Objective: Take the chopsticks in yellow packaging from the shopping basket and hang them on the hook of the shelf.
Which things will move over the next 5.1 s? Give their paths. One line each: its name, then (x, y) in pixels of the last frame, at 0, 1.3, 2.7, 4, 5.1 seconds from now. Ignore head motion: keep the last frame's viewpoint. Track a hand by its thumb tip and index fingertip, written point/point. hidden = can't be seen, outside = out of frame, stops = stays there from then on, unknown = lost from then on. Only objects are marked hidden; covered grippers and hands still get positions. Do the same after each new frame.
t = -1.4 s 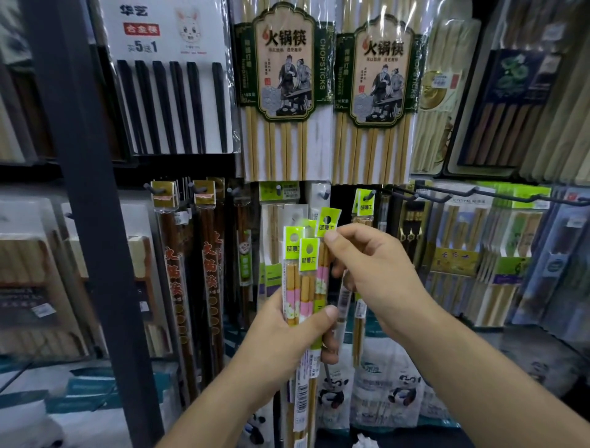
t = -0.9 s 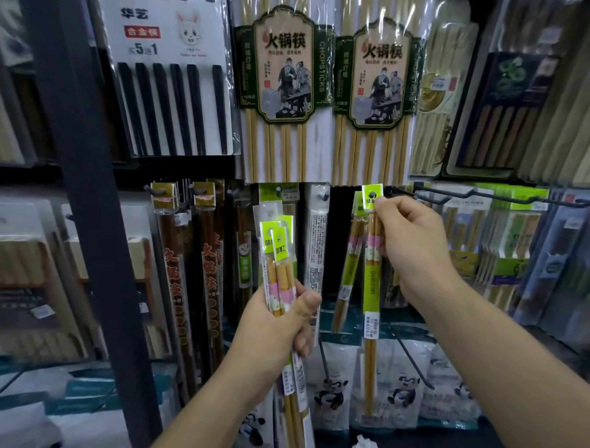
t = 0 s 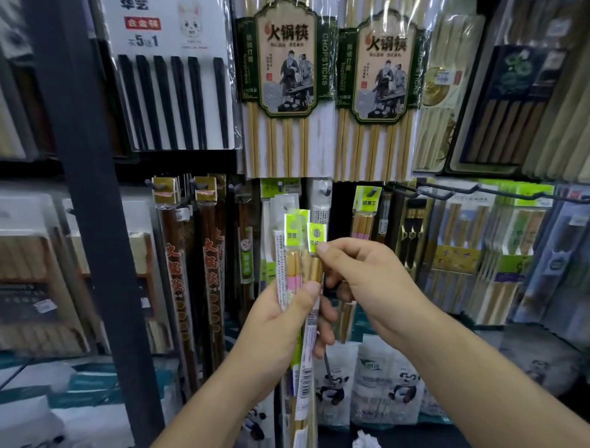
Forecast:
bunch of yellow-tagged chopstick packs: (294, 323) (292, 330) (274, 325) (282, 322) hidden
yellow-tagged chopstick pack: (308, 333) (356, 273) (356, 273) hidden hidden
clear chopstick pack with green label: hidden (309, 335) (316, 269) stops
yellow-tagged chopstick pack: hidden hidden (283, 315) (359, 288) (349, 270)
yellow-tagged chopstick pack: hidden hidden (274, 329) (290, 332) (359, 289)
left hand: (318, 279)/(326, 291) (319, 285)/(317, 283) (291, 267)/(295, 278) (292, 276)/(299, 284) (285, 271)/(301, 273)
right hand: (317, 244)/(311, 258) (342, 227)/(340, 244) (328, 217)/(328, 234) (374, 207)/(368, 233) (375, 194)/(365, 211)

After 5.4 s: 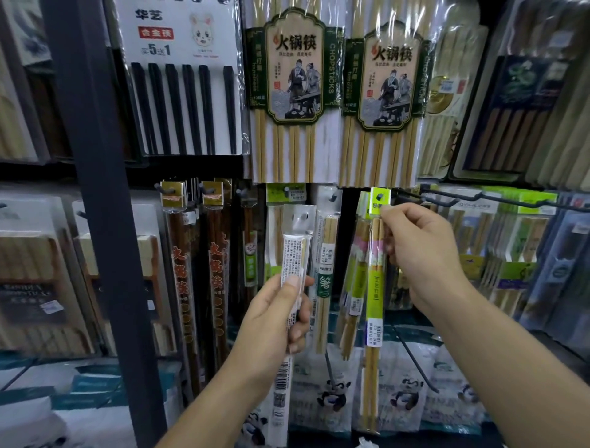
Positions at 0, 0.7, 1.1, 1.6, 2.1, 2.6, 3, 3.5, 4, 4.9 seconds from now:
yellow-tagged chopstick pack: (374, 305) (359, 280) stops
clear chopstick pack with white printed back: (289, 328) (302, 313) (296, 321) (321, 311) (321, 266) hidden hidden hidden hidden hidden
clear chopstick pack with green label: hidden (295, 313) (290, 316) (286, 312) (290, 308) (332, 295) (329, 303) (323, 269) stops
left hand: (296, 279)/(318, 284) (307, 279)/(319, 282) (297, 276)/(315, 283) (290, 274)/(307, 289) (299, 267)/(313, 270) (330, 253)/(337, 247) (326, 266)/(331, 259) (324, 236)/(308, 228) (327, 216)/(320, 210) outside
right hand: (382, 207)/(374, 223) (317, 243)/(312, 252) (321, 223)/(316, 243) (341, 203)/(348, 236) (345, 223)/(337, 237) (347, 199)/(341, 224) (344, 208)/(338, 230) (329, 261)/(333, 242) (316, 251)/(330, 221) outside

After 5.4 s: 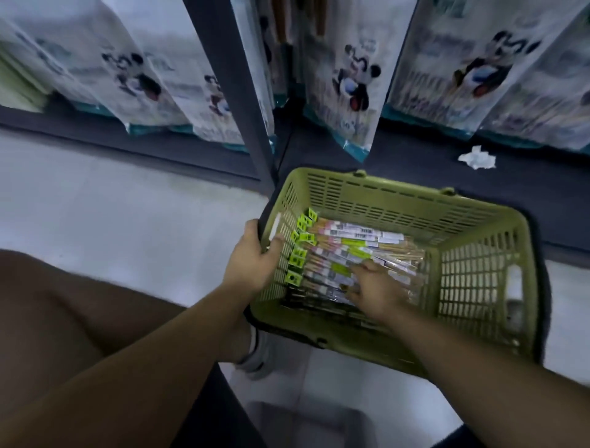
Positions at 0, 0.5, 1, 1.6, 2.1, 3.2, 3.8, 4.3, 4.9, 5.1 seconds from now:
bunch of yellow-tagged chopstick packs: hidden hidden (347, 265) (295, 233) (272, 228) (283, 232) (277, 245) (280, 242) (297, 247) (295, 248)
left hand: (279, 233)/(270, 231) (279, 235)/(270, 233) (274, 244)/(264, 225) (295, 219)/(310, 223) (278, 223)/(282, 223) (290, 213)/(294, 217) (290, 222)/(290, 224) (293, 223)/(293, 223) (299, 211)/(310, 216) (301, 218)/(309, 221)
right hand: (345, 291)/(349, 269) (341, 280)/(344, 269) (356, 272)/(356, 274) (296, 248)/(299, 254) (345, 252)/(349, 227) (290, 227)/(298, 229) (349, 276)/(354, 254) (347, 249)/(356, 247) (289, 233)/(305, 212) (285, 246)/(292, 223)

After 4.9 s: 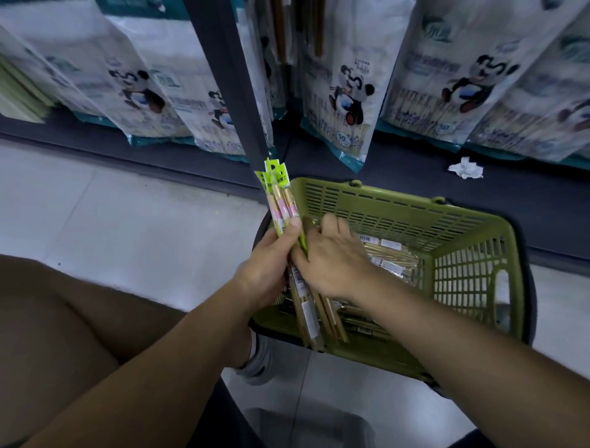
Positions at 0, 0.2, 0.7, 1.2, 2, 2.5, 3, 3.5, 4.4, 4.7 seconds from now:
bunch of yellow-tagged chopstick packs: (297, 254) (295, 254) (279, 249) (280, 250) (311, 249) (381, 120) hidden hidden hidden hidden
yellow-tagged chopstick pack: hidden hidden hidden hidden (347, 231) (435, 134) hidden hidden hidden hidden
left hand: (299, 219)/(309, 224) (301, 225)/(308, 228) (287, 221)/(284, 227) (288, 221)/(285, 227) (322, 227)/(323, 222) (419, 98)/(411, 83) unknown
right hand: (289, 240)/(304, 220) (285, 253)/(291, 230) (345, 291)/(350, 276) (339, 295)/(348, 282) (333, 236)/(342, 223) (413, 121)/(430, 94) unknown

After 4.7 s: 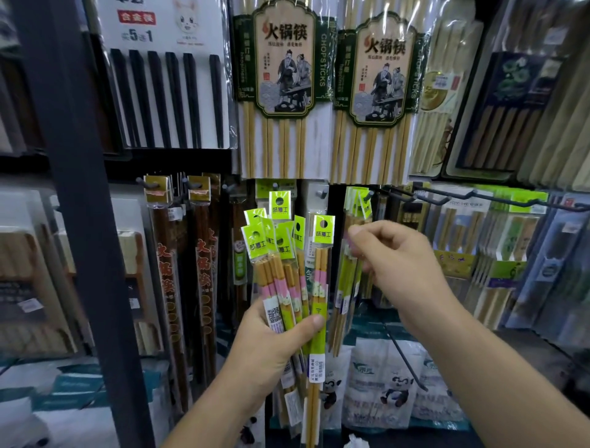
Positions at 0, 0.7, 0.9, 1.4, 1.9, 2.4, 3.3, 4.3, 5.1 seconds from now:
bunch of yellow-tagged chopstick packs: (293, 314) (289, 315) (290, 316) (296, 322) (296, 324) (285, 321) (290, 324) (280, 322) (291, 326)
yellow-tagged chopstick pack: (318, 328) (363, 283) (368, 289) (352, 278) (352, 278) hidden hidden hidden hidden
yellow-tagged chopstick pack: hidden hidden hidden (316, 327) (325, 329) (364, 293) (355, 269) hidden hidden
yellow-tagged chopstick pack: hidden hidden hidden hidden hidden hidden (312, 339) (367, 308) (357, 258)
left hand: (323, 323)/(311, 297) (321, 320)/(307, 298) (324, 321)/(310, 302) (334, 321)/(315, 301) (337, 323)/(320, 301) (318, 317)/(307, 307) (333, 323)/(313, 299) (317, 308)/(302, 308) (338, 325)/(320, 293)
right hand: (352, 223)/(347, 240) (378, 199)/(369, 219) (374, 203)/(369, 224) (338, 246)/(337, 253) (332, 246)/(329, 257) (377, 203)/(369, 222) (314, 271)/(314, 280) (374, 198)/(364, 228) (302, 279)/(312, 281)

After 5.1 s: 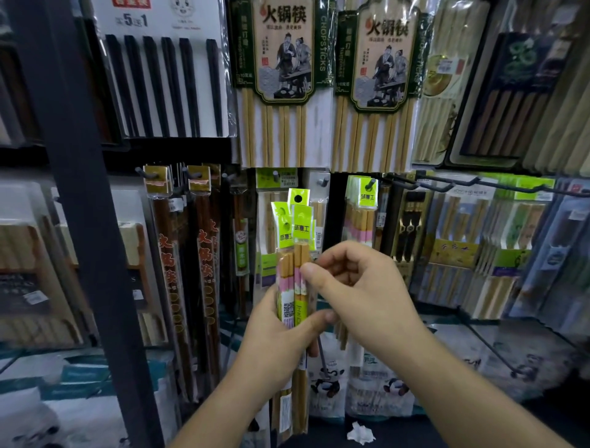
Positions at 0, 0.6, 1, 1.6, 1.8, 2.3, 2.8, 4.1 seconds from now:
bunch of yellow-tagged chopstick packs: (293, 314) (290, 315) (281, 315) (285, 316) (289, 318) (297, 319) (282, 314) (288, 316)
yellow-tagged chopstick pack: (301, 314) (316, 319) (366, 296) (370, 293) (369, 267) (357, 250) hidden hidden
yellow-tagged chopstick pack: hidden hidden (293, 329) (296, 330) (300, 332) (315, 337) (369, 291) (356, 262)
yellow-tagged chopstick pack: hidden hidden hidden hidden hidden hidden (286, 328) (299, 326)
left hand: (340, 312)/(322, 282) (308, 283)/(317, 281) (299, 283)/(306, 291) (302, 289)/(307, 293) (309, 290)/(311, 306) (322, 298)/(325, 296) (303, 289)/(304, 295) (328, 298)/(322, 296)
right hand: (304, 267)/(314, 269) (324, 255)/(326, 262) (376, 204)/(366, 221) (371, 206)/(370, 234) (371, 220)/(374, 238) (322, 260)/(323, 271) (379, 194)/(365, 210) (307, 262)/(317, 270)

